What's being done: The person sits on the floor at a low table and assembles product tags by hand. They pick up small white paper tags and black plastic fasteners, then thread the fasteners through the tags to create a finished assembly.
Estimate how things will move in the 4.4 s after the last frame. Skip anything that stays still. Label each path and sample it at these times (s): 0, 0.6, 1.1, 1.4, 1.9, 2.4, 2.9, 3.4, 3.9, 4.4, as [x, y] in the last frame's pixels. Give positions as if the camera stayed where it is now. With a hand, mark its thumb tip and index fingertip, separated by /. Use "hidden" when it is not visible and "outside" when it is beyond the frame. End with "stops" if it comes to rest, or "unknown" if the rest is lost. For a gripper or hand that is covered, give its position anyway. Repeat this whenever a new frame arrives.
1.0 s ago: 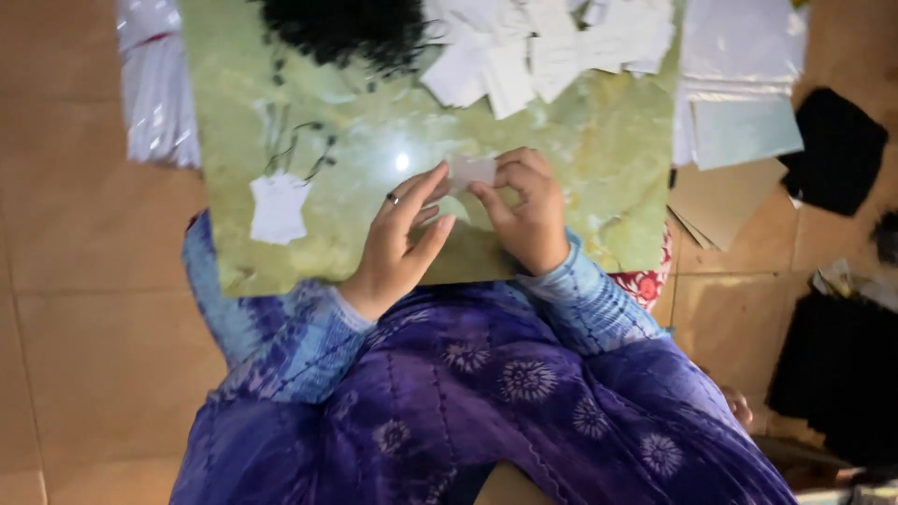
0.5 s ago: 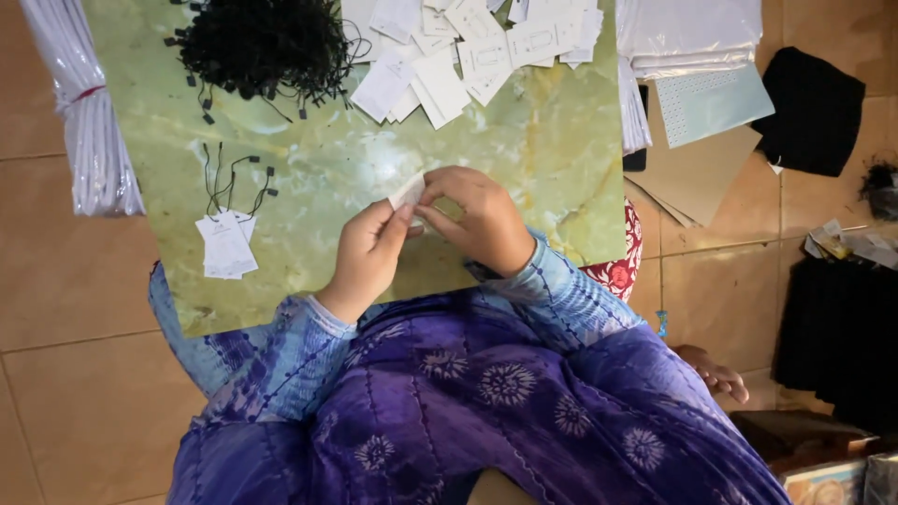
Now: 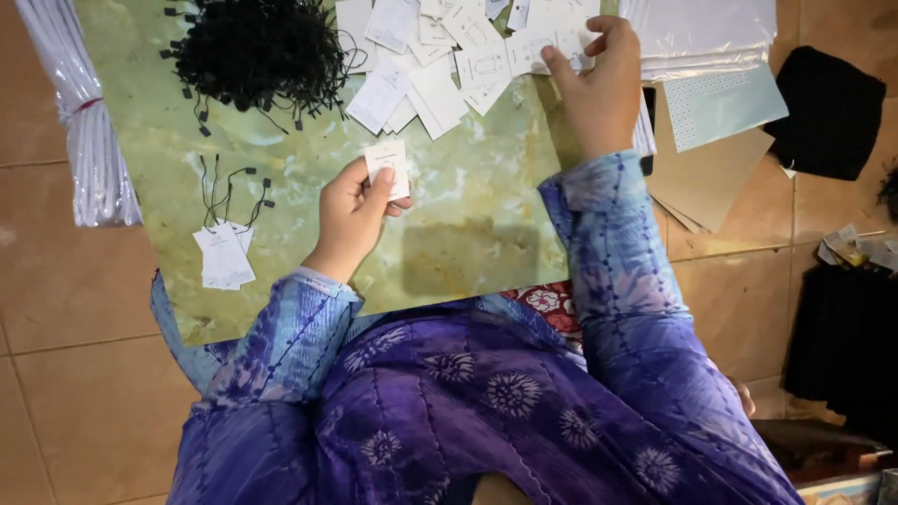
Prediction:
white paper tag: [387, 168] [381, 159] [385, 159] [386, 159] [391, 161] [370, 150] [400, 177] [387, 213] [403, 212] [395, 215]
white paper tag: hidden hidden [444, 157] [424, 164] [418, 168] [402, 150] [419, 181] hidden hidden hidden
white paper tag: [565, 45] [554, 54] [484, 124] [450, 135] [448, 139] [441, 151] [428, 179] [407, 215] [387, 223] [386, 226]
left hand: [389, 173]/[398, 163] [384, 173]/[388, 150] [382, 171]/[393, 148] [372, 168]/[389, 146] [397, 184]/[402, 157] [383, 173]/[384, 145] [406, 198]/[402, 158] [395, 231]/[368, 173] [396, 231]/[361, 181] [266, 256]/[140, 236]
right hand: [548, 51]/[584, 33] [557, 66]/[583, 52] [489, 126]/[483, 118] [462, 135]/[457, 123] [461, 135]/[456, 122] [454, 152]/[458, 140] [431, 177]/[428, 148] [414, 212]/[410, 178] [408, 209]/[410, 175] [416, 181]/[410, 168]

